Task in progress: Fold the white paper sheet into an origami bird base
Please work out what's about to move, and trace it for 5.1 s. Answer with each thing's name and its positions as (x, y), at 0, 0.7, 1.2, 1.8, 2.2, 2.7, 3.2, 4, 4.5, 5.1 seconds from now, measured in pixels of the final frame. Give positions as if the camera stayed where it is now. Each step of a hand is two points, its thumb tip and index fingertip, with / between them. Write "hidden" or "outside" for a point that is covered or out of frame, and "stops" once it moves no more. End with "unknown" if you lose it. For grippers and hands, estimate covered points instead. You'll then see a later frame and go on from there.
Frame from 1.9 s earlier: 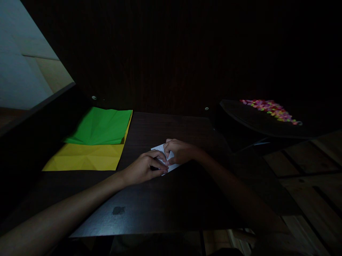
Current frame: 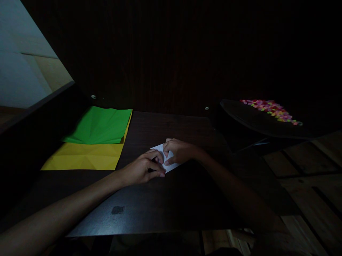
left hand: (164, 177)/(167, 177) (163, 177)/(166, 177) (156, 189)/(168, 177) (154, 195)/(162, 184) (156, 174)/(169, 173) (157, 176)/(166, 177) (157, 177)/(167, 177) (164, 174)/(170, 171) (167, 171)/(173, 165) (167, 170)/(172, 165)
right hand: (166, 165)/(164, 160) (165, 166)/(164, 160) (166, 165)/(167, 159) (166, 166)/(168, 160) (166, 165)/(167, 159) (166, 165)/(167, 159) (166, 165)/(163, 150) (169, 157)/(168, 144) (171, 151)/(171, 143) (172, 150)/(173, 148)

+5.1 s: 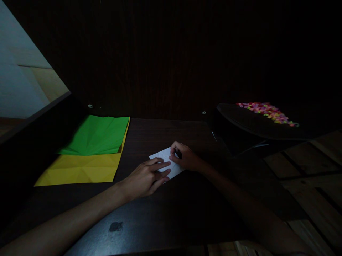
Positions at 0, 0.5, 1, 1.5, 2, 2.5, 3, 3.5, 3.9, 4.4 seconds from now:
left hand: (167, 180)/(172, 173) (167, 179)/(172, 172) (169, 178)/(172, 172) (171, 176)/(175, 171) (170, 176)/(175, 167) (171, 176)/(175, 167) (170, 175)/(176, 167) (170, 175)/(176, 167) (170, 176)/(176, 167) (169, 176)/(179, 165)

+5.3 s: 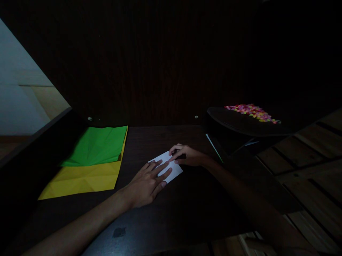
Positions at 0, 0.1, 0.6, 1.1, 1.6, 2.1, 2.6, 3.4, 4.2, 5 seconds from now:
left hand: (164, 185)/(174, 171) (164, 187)/(173, 169) (163, 173)/(154, 150) (160, 176)/(163, 160) (161, 172)/(168, 160) (163, 178)/(167, 163) (164, 182)/(167, 162) (161, 170)/(161, 169) (162, 169)/(161, 170) (163, 172)/(165, 169)
right hand: (174, 164)/(169, 163) (174, 163)/(170, 165) (169, 166)/(169, 163) (170, 166)/(167, 161) (169, 171)/(166, 163) (168, 171)/(166, 162) (168, 171)/(167, 164) (168, 170)/(160, 166) (172, 179)/(167, 177) (171, 177)/(163, 177)

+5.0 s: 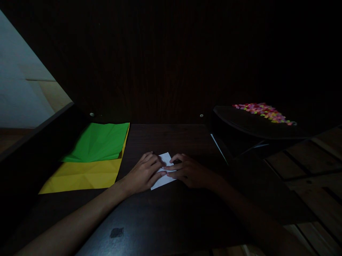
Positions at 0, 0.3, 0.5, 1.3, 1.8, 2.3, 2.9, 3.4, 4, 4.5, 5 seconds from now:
folded white paper sheet: (163, 171) (163, 170) (165, 171) (173, 183) (172, 178) (169, 170) stops
left hand: (164, 173)/(166, 169) (165, 179)/(166, 169) (164, 182)/(166, 169) (169, 190)/(174, 173) (169, 184)/(171, 164) (165, 171)/(165, 161) (162, 169)/(163, 159) (163, 169)/(162, 155) (163, 169)/(164, 156) stops
right hand: (173, 177)/(164, 178) (175, 171)/(165, 172) (178, 166)/(168, 170) (174, 161)/(172, 162) (172, 164)/(168, 163) (168, 165)/(167, 162) (170, 165)/(163, 162) (173, 167)/(163, 163) (173, 168)/(163, 166) stops

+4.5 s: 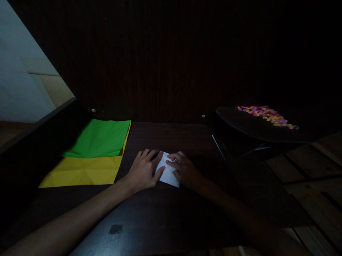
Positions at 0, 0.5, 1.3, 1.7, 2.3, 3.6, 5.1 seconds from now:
left hand: (164, 168)/(164, 153) (163, 168)/(166, 153) (163, 168)/(166, 154) (163, 168)/(168, 156) stops
right hand: (174, 167)/(164, 164) (173, 168)/(163, 165) (173, 168)/(163, 165) (174, 170)/(163, 165) (173, 171)/(164, 167) (175, 181)/(168, 170) (174, 181)/(170, 171)

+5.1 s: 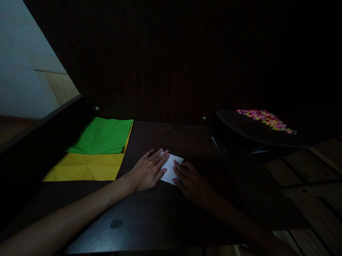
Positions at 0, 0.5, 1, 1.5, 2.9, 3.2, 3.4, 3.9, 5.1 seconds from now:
folded white paper sheet: (171, 169) (170, 168) (170, 169) (171, 168) (164, 167) stops
right hand: (174, 180)/(170, 170) (173, 181)/(170, 173) (175, 180)/(171, 171) (176, 180)/(172, 169) (168, 179)/(167, 170) (167, 169)/(165, 167) (167, 169)/(161, 158) (167, 170)/(161, 156) (163, 148)/(158, 150)

